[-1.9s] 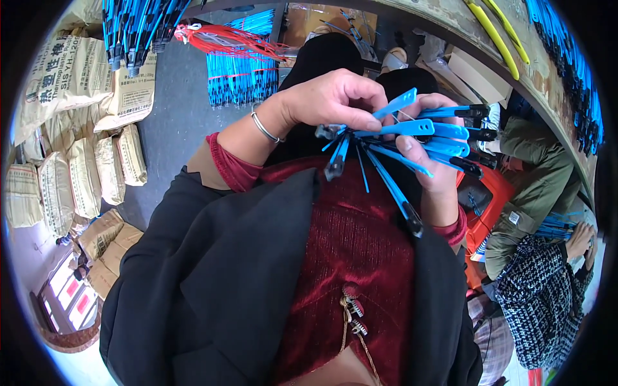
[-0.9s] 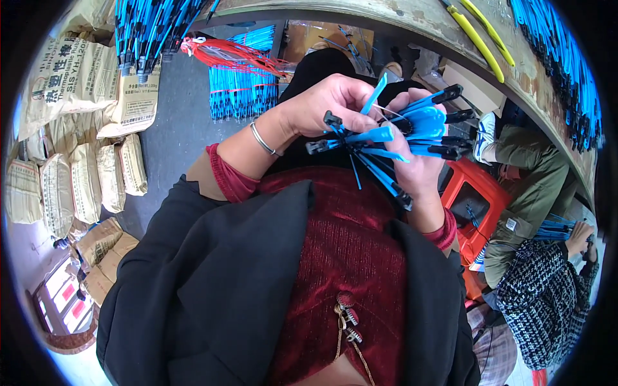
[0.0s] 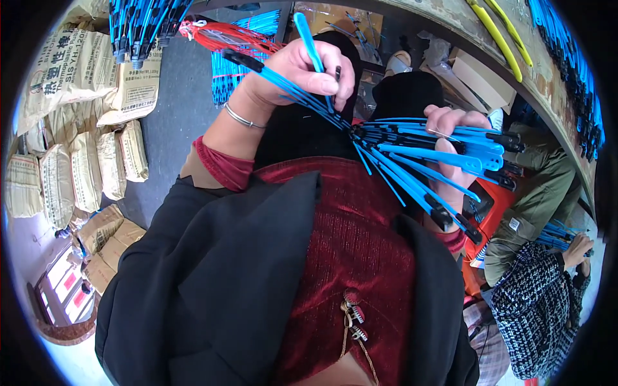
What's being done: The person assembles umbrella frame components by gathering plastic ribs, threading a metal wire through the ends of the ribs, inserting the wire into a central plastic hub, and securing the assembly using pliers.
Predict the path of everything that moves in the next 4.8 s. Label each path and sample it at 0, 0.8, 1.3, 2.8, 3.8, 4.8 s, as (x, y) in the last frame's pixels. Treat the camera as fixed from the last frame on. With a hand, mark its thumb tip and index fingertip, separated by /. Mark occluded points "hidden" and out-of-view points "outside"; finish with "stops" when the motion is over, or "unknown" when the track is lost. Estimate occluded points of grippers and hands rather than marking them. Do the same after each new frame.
bundle of blue umbrella ribs: (410, 147) (425, 145) (428, 146) (377, 105) (374, 125) (376, 112)
thin metal wire: (410, 110) (426, 114) (426, 118) hidden (379, 93) (370, 70)
left hand: (339, 89)/(334, 87) (406, 120)/(395, 117) (410, 123)/(399, 118) (370, 125)/(377, 94) (377, 146)/(393, 121) (376, 113)/(374, 100)
right hand: (434, 137)/(458, 115) (419, 121)/(446, 110) (423, 123)/(452, 110) (425, 142)/(456, 70) (374, 127)/(374, 116) (372, 130)/(392, 111)

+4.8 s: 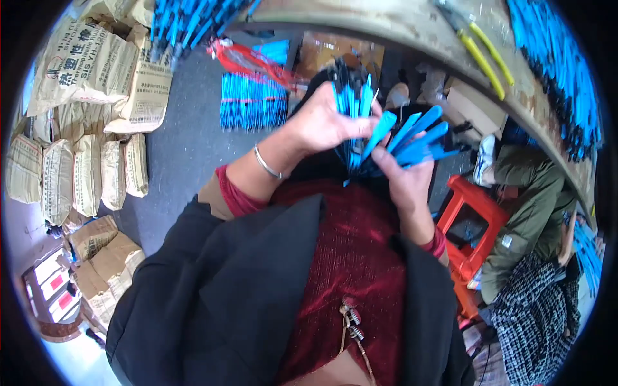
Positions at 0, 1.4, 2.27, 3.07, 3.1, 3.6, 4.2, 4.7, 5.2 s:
bundle of blue umbrella ribs: (379, 135) (383, 130) (370, 139) (367, 162) (366, 162) (369, 157) (365, 153) (339, 116) (354, 139)
thin metal wire: (375, 99) hidden (392, 130) (387, 142) (386, 142) (390, 140) (386, 130) hidden hidden
grey plastic umbrella hub: hidden hidden (391, 11) (376, 143) (377, 145) (377, 143) (372, 140) hidden hidden
left hand: (379, 134)/(378, 124) outside (401, 3)/outside (366, 143)/(396, 112) (366, 144)/(397, 113) (363, 144)/(388, 127) (344, 139)/(379, 133) (328, 113)/(336, 93) (343, 118)/(348, 102)
right hand: (375, 152)/(392, 136) (378, 144)/(384, 136) (370, 157)/(375, 134) (361, 170)/(369, 147) (361, 169)/(369, 147) (363, 167)/(377, 145) (360, 163)/(376, 141) (349, 144)/(372, 129) (380, 130)/(375, 130)

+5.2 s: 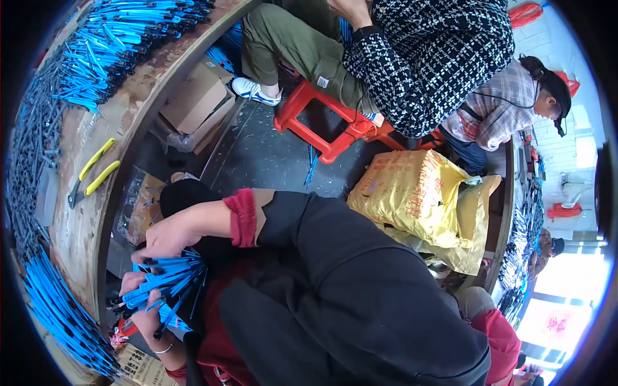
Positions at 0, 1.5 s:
bundle of blue umbrella ribs: (166, 282) (176, 272)
left hand: (154, 284)/(143, 276) (164, 275)/(147, 256)
right hand: (152, 270)/(158, 266) (181, 266)/(163, 252)

